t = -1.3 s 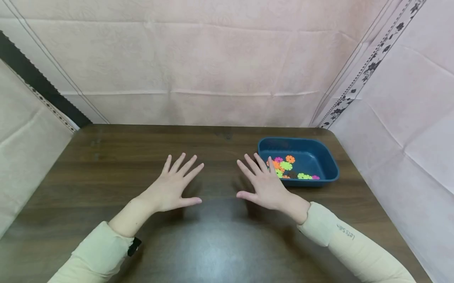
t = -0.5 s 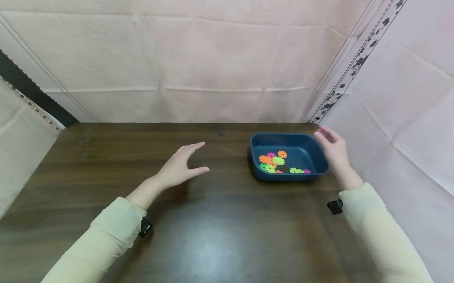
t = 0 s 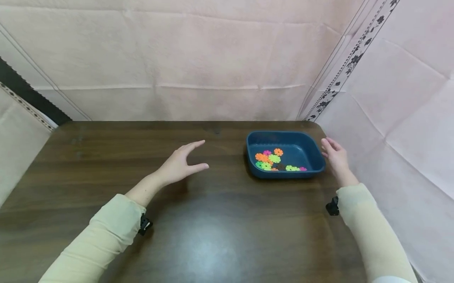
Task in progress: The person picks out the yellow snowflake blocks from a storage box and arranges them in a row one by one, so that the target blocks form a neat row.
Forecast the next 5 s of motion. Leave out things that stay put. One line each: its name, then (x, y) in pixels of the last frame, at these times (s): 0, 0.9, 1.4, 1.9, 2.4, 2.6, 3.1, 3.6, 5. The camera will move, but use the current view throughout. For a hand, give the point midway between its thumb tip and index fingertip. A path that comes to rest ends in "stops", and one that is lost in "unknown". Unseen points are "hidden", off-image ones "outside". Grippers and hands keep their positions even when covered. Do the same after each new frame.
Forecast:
yellow snowflake block: (274, 158) (274, 158) (274, 158) (274, 158) (274, 158) (274, 158) (270, 156) (270, 156) (247, 133)
left hand: (205, 153) (243, 145) (264, 142) (273, 143) (269, 154) (268, 157) (266, 159) (266, 156) (244, 130)
right hand: (323, 138) (316, 142) (308, 145) stops

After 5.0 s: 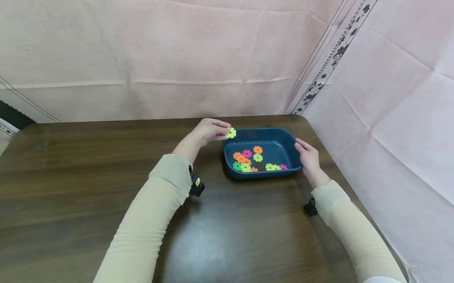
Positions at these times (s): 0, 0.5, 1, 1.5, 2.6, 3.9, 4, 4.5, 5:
yellow snowflake block: (231, 133) (217, 133) (204, 144) (196, 156) (194, 160) stops
left hand: (229, 128) (214, 130) (200, 141) (193, 152) (204, 143) (254, 154) (254, 156) (247, 163) (247, 162)

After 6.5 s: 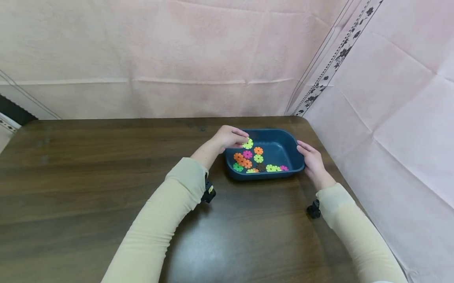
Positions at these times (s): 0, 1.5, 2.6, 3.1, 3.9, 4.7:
yellow snowflake block: (248, 143) (188, 153) (184, 162) stops
left hand: (247, 139) (185, 149) (182, 154) (225, 131) (266, 142) (259, 158)

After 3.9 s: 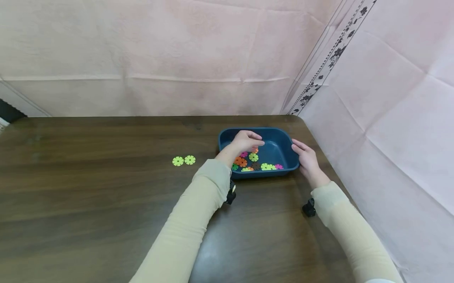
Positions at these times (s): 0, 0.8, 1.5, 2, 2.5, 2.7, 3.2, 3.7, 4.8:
yellow snowflake block: (253, 157) (253, 157) (255, 161) (254, 151) (244, 142) (238, 138) (211, 137) (180, 148) (166, 163)
left hand: (262, 141) (254, 157) (254, 158) (254, 149) (243, 138) (236, 135) (208, 134) (178, 146) (166, 153)

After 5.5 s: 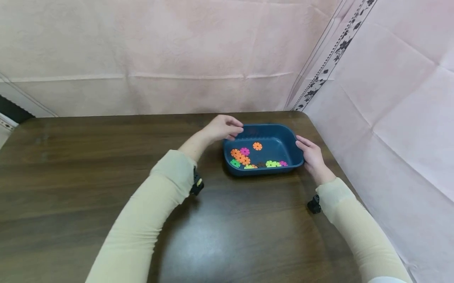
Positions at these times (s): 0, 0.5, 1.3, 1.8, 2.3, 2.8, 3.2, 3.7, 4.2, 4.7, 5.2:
yellow snowflake block: (270, 164) (270, 164) (270, 164) (270, 163) (271, 162) (271, 161) (270, 153) (267, 143) (256, 132) (232, 126) (202, 125)
left hand: (241, 128) (270, 144) (272, 161) (270, 161) (269, 162) (267, 162) (268, 150) (264, 140) (252, 129) (228, 124) (198, 123)

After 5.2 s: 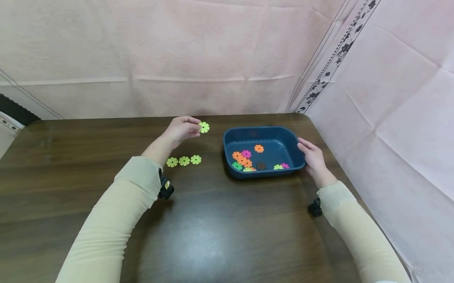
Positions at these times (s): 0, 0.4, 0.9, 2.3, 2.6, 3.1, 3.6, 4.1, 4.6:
yellow snowflake block: (204, 127) (185, 133) (165, 150) (159, 164) stops
left hand: (200, 125) (181, 130) (160, 147) (187, 137) (235, 133) (277, 152) (278, 163) (278, 168) (276, 167)

